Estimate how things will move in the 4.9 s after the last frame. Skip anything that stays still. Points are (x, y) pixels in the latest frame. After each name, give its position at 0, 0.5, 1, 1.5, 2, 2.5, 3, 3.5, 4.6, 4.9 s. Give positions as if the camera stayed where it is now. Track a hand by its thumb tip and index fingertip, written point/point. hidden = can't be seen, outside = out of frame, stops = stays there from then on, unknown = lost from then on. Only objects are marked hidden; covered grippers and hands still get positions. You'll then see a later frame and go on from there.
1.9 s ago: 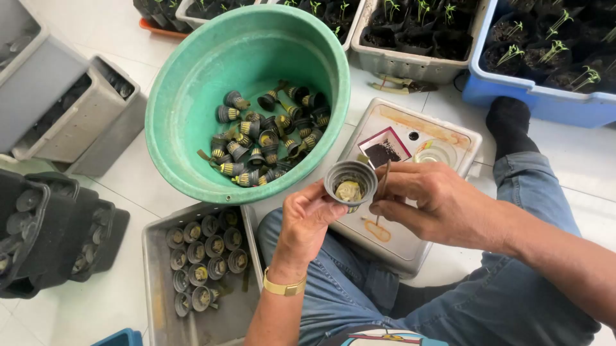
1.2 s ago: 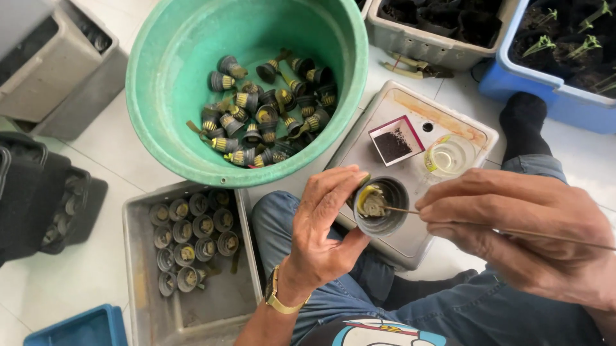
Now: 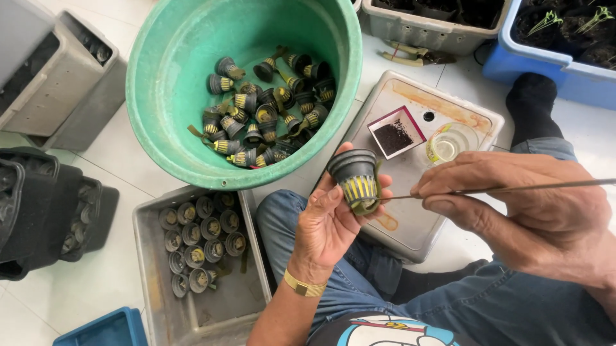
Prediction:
small gray net pot with yellow sponge: (356, 179) (346, 177) (341, 167) (347, 177) (374, 196) (374, 194) (374, 195) (377, 197) (382, 196) (374, 191)
thin wooden skewer: (501, 189) (474, 205) (456, 211) (469, 202) (481, 217) (481, 220) (480, 222) (474, 220) (470, 219) (465, 253)
left hand: (337, 187)/(349, 145) (342, 194)/(329, 145) (346, 177)/(335, 154) (357, 199)/(321, 154) (376, 212)/(351, 173) (375, 210)/(348, 170) (376, 209)/(351, 171) (379, 208)/(357, 174) (382, 208)/(363, 174) (375, 202)/(352, 169)
right hand: (442, 208)/(432, 196) (438, 212)/(426, 200) (405, 213)/(398, 192) (443, 211)/(429, 193) (421, 218)/(412, 196) (416, 219)/(405, 196) (418, 221)/(405, 197) (413, 218)/(402, 193) (412, 215)/(399, 191) (412, 225)/(399, 206)

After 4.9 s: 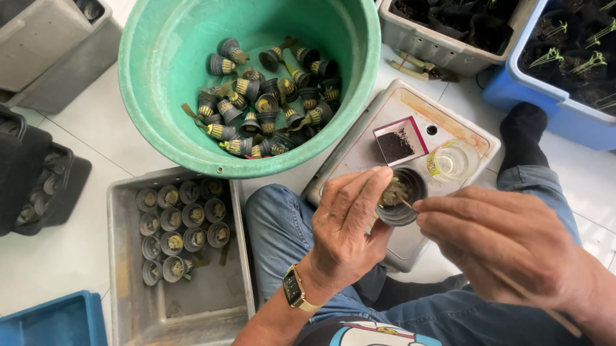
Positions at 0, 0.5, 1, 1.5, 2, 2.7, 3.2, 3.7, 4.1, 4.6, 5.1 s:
small gray net pot with yellow sponge: (399, 195) (398, 192) (398, 192) (381, 185) (328, 132) (321, 130) stops
thin wooden skewer: (493, 268) (480, 274) (469, 267) (417, 202) (485, 134) (484, 143) (491, 141) (471, 149) (431, 127) (422, 131) (423, 132)
left hand: (393, 206)/(385, 169) (392, 205)/(383, 167) (389, 204)/(381, 165) (367, 198)/(364, 160) (337, 143)/(316, 110) (329, 144)/(308, 108) (329, 143)/(307, 106) (330, 143)/(305, 105) stops
right hand: (434, 234)/(427, 213) (431, 241)/(423, 216) (424, 232)/(415, 213) (457, 231)/(445, 211) (472, 141)/(470, 139) (473, 148)/(473, 146) (484, 144)/(483, 140) (465, 142)/(464, 137) (419, 136)/(416, 134) (414, 136)/(412, 133) (414, 138)/(413, 136)

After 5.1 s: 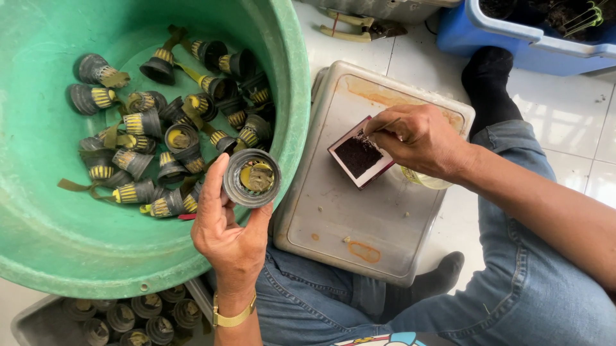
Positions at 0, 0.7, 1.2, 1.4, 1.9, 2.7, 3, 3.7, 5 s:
thin wooden skewer: (379, 127) (379, 127) (382, 125) (385, 125) (384, 127) (385, 123) (386, 122) (390, 128) (411, 112)
right hand: (370, 137)/(368, 133) (371, 137)/(367, 129) (372, 134)/(368, 127) (375, 132)/(371, 127) (374, 136)/(370, 130) (376, 130)/(371, 128) (378, 128)/(372, 125) (381, 136)/(378, 134) (399, 133)/(393, 130)

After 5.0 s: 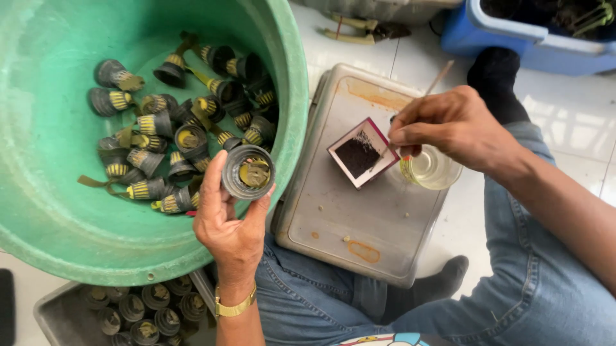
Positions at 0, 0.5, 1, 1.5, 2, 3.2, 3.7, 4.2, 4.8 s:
small gray net pot with yellow sponge: (249, 172) (249, 174) (249, 175) (247, 173) (248, 174) (391, 294) (422, 330) (436, 335) (432, 328)
thin wooden skewer: (412, 115) (454, 115) (456, 110) (402, 116) (387, 119) (598, 239) outside outside outside
left hand: (271, 187)/(221, 153) (269, 188)/(225, 153) (268, 190)/(224, 155) (268, 188)/(222, 152) (271, 189)/(220, 154) (381, 302)/(363, 278) (410, 336)/(400, 327) (421, 339)/(416, 333) (423, 334)/(409, 327)
right hand: (400, 136)/(394, 133) (453, 123)/(441, 124) (454, 116)/(442, 121) (393, 128)/(392, 123) (378, 135)/(384, 131) (562, 271)/(538, 252) outside outside outside/(525, 335)

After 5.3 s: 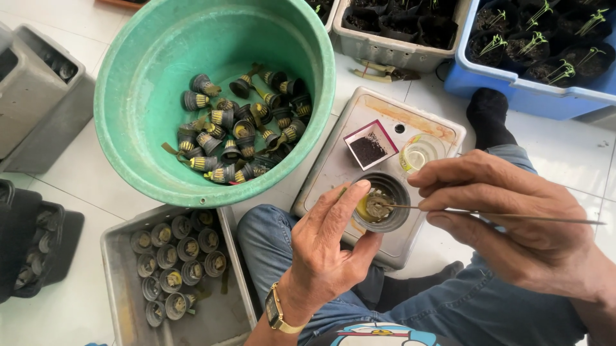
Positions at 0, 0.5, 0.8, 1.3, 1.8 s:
right hand: (439, 226)/(429, 206) (456, 216)/(448, 203) (445, 221)/(437, 204) (451, 213)/(444, 200) (444, 217)/(439, 202)

